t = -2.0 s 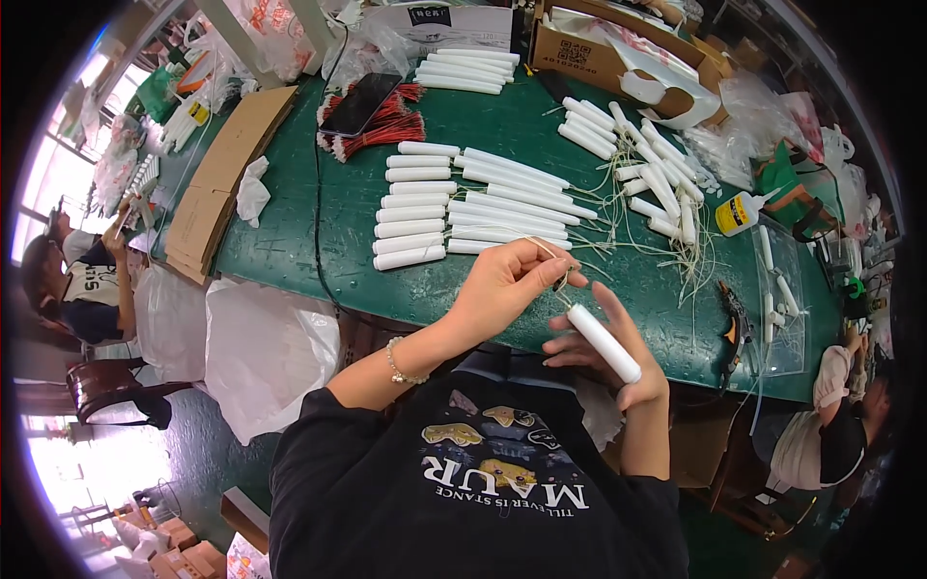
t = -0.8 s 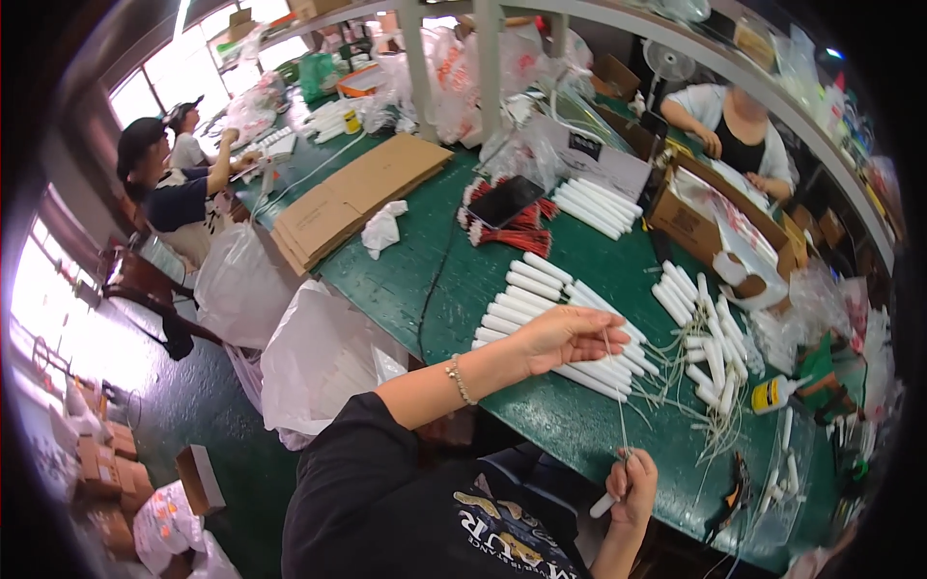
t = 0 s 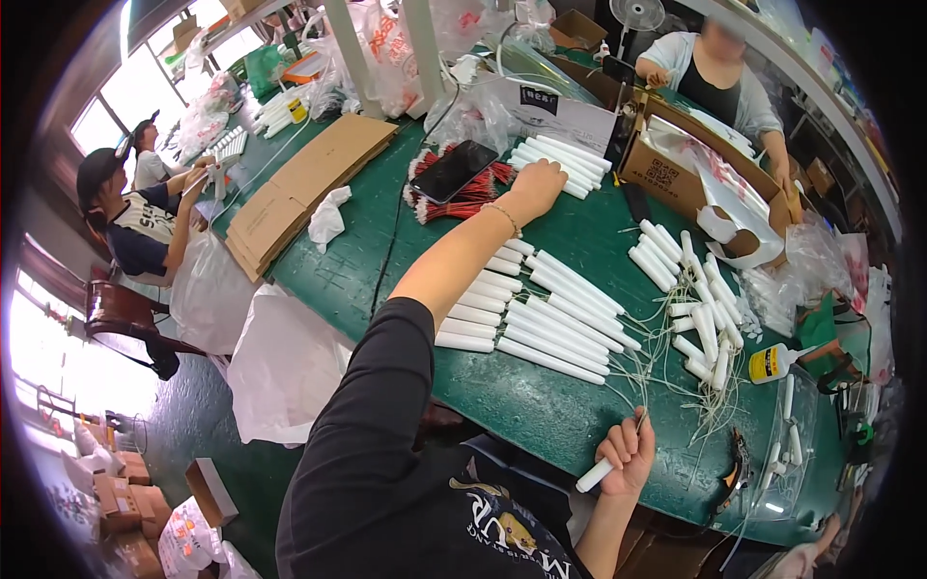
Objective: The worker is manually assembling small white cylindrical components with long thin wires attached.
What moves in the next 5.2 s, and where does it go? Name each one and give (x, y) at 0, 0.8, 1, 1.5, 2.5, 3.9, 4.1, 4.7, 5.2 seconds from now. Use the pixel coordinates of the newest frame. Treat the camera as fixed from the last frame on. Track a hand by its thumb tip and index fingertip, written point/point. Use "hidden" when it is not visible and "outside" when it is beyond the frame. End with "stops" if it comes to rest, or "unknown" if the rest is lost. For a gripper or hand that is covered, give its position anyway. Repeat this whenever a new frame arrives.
short white cylinder with wires: (601, 469) (611, 498) (598, 529) (573, 537) (564, 519) (561, 468) (549, 468) (534, 475) (538, 460)
long white tapered tube: (553, 178) (511, 310) (511, 309) (507, 319) (509, 324) (514, 301) (495, 301) (496, 305) (503, 317)
left hand: (557, 186)/(560, 179) (503, 284)/(481, 249) (485, 287)/(473, 269) (477, 297)/(472, 282) (478, 300)/(472, 287) (479, 272)/(485, 249) (460, 262)/(479, 240) (438, 249)/(480, 248) (449, 255)/(472, 223)
right hand: (648, 420)/(639, 407) (676, 436)/(666, 423) (693, 459)/(685, 449) (691, 459)/(680, 451) (688, 443)/(679, 429) (576, 401)/(566, 394) (562, 400)/(550, 399) (547, 403)/(530, 407) (540, 402)/(529, 400)

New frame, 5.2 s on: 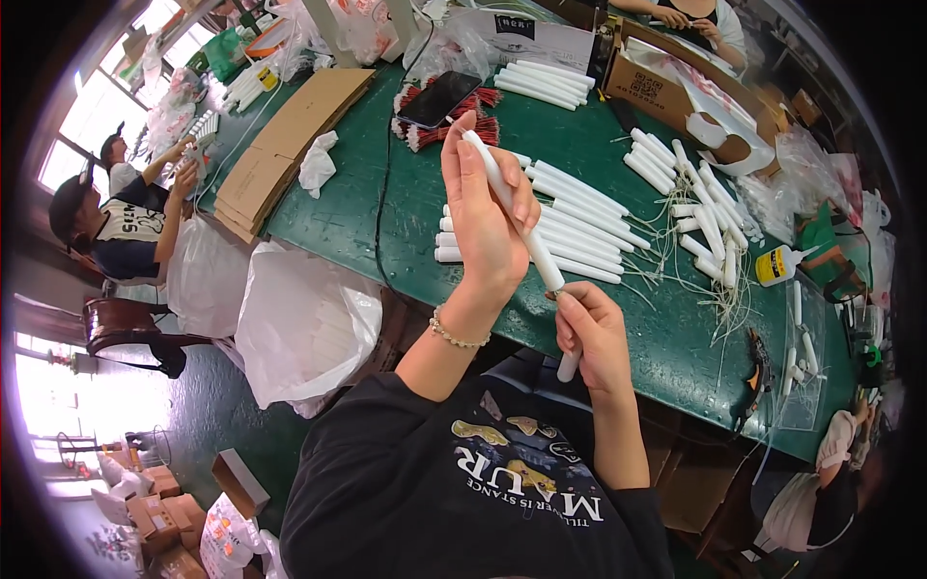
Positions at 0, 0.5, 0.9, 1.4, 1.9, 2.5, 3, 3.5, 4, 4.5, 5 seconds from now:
short white cylinder with wires: (571, 359) (551, 283) (531, 222) (506, 154) (482, 148) stops
long white tapered tube: (516, 210) (471, 196) (522, 186) (570, 179) (545, 178) (560, 186) stops
short white cylinder with wires: hidden hidden hidden hidden hidden (695, 173) (712, 125) (635, 288) (659, 365) hidden hidden
left hand: (457, 146)/(475, 118) (393, 110)/(416, 91) (455, 25)/outside (661, 218)/(678, 218) (636, 206)/(639, 203) (627, 311)/(642, 289) (600, 323)/(611, 314) (631, 255)/(662, 283) (646, 270)/(657, 285) (583, 175)/(597, 180) (571, 180)/(586, 181)
right hand: (564, 297)/(552, 298) (539, 300)/(538, 272) (543, 312)/(536, 295) (569, 322)/(560, 311) (584, 320)/(572, 311) (676, 171)/(684, 170) (739, 150)/(740, 149) (658, 347)/(664, 337) (669, 335)/(670, 327) (655, 334)/(650, 322) (656, 345)/(643, 334)

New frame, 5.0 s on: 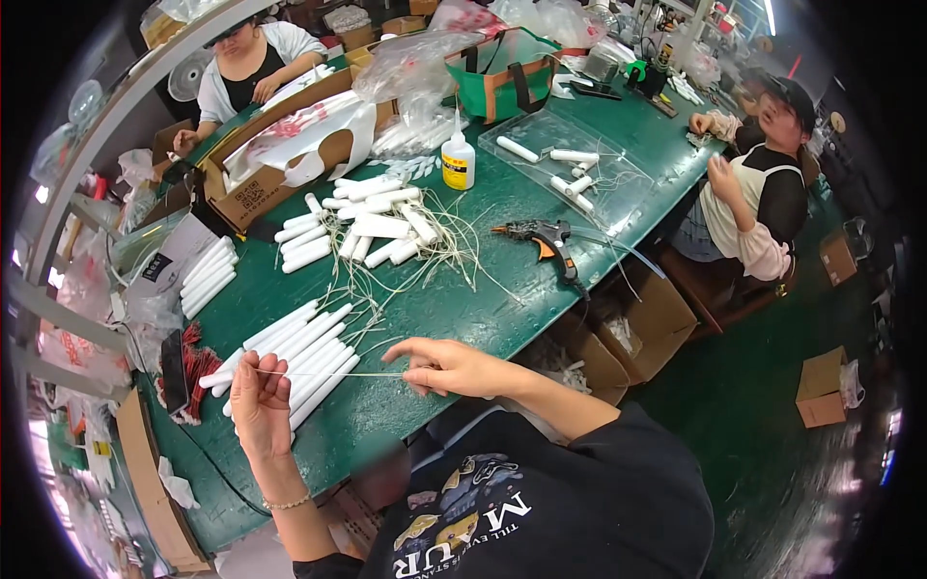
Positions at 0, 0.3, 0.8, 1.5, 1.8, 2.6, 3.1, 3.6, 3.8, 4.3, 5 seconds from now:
short white cylinder with wires: hidden hidden (458, 390) (459, 393) (457, 395) (476, 421) (466, 396) (470, 394) (462, 390) (453, 379) (454, 368)
long white tapered tube: (211, 295) (211, 295) (211, 295) (219, 281) (202, 259) (307, 359) (320, 362) stops
left hand: (242, 368)/(252, 352) (248, 357)/(262, 344) (246, 305)/(241, 280) (219, 301)/(218, 293) (222, 283)/(211, 277) (289, 354)/(311, 344) (296, 359)/(320, 346) (293, 359)/(316, 348) (297, 358)/(320, 347) stops
right hand: (409, 375)/(398, 377) (414, 390)/(404, 392) (419, 341)/(405, 345) (417, 352)/(403, 356) (418, 351)/(402, 352) (480, 333)/(455, 325) (465, 298)/(440, 287) (465, 306)/(445, 297) (460, 298)/(439, 290) (450, 283)/(428, 276) (448, 274)/(427, 266)

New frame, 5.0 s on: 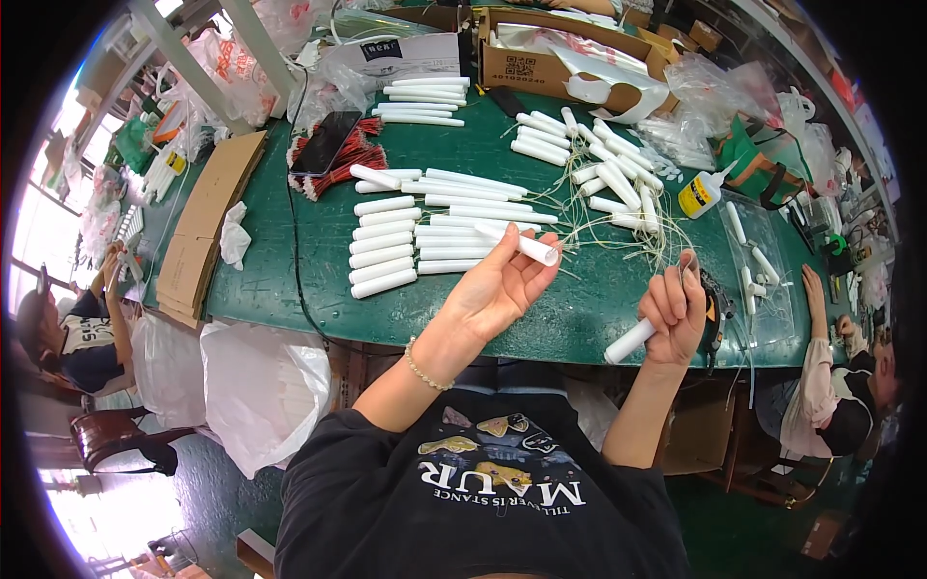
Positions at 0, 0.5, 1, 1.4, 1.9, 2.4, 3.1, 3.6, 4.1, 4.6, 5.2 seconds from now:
short white cylinder with wires: (633, 340) (634, 362) (596, 356) (575, 364) (571, 362) (568, 365) (558, 360) (554, 361) (548, 360) stops
long white tapered tube: (519, 243) (520, 233) (523, 214) (512, 214) (509, 211) (506, 216) (501, 218) (500, 226) (496, 219) stops
left hand: (509, 225)/(531, 234) (505, 216)/(530, 225) (540, 220)/(552, 203) (495, 208)/(527, 203) (487, 200)/(520, 188) (479, 201)/(512, 190) (469, 198)/(504, 185) (465, 199)/(499, 185) (459, 192)/(491, 175) (460, 194)/(492, 175) (454, 193)/(463, 161)
right hand: (688, 271)/(683, 253) (662, 315)/(649, 301) (593, 299)/(591, 262) (562, 314)/(558, 272) (552, 315)/(549, 272) (550, 317)/(546, 275) (554, 306)/(550, 262) (550, 308)/(546, 264) (554, 304)/(551, 260) (552, 299)/(552, 256) (534, 303)/(529, 289)

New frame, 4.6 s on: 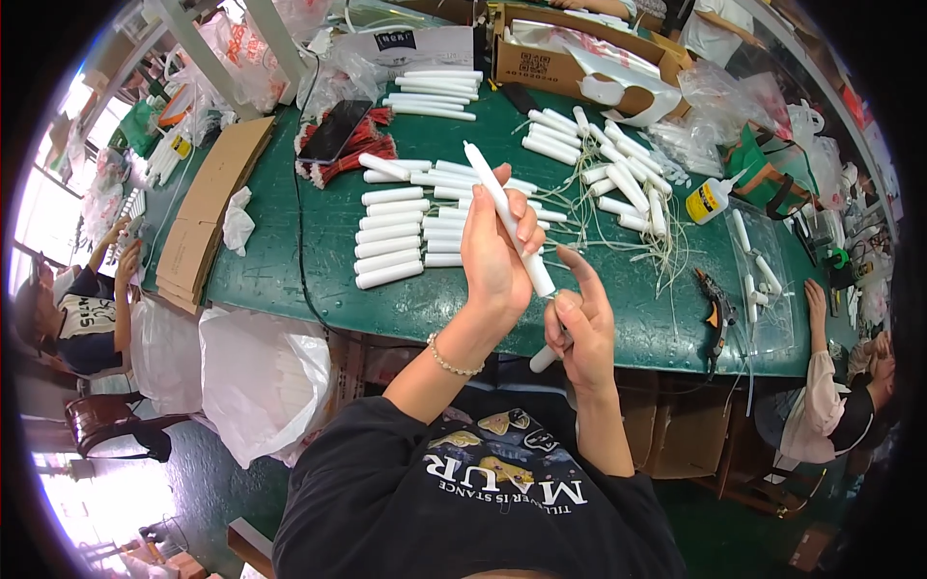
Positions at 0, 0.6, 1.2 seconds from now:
left hand: (473, 188)/(506, 170) (467, 186)/(477, 154) (444, 151)/(464, 142)
right hand: (561, 297)/(562, 254) (542, 300)/(537, 287) (550, 301)/(544, 286)

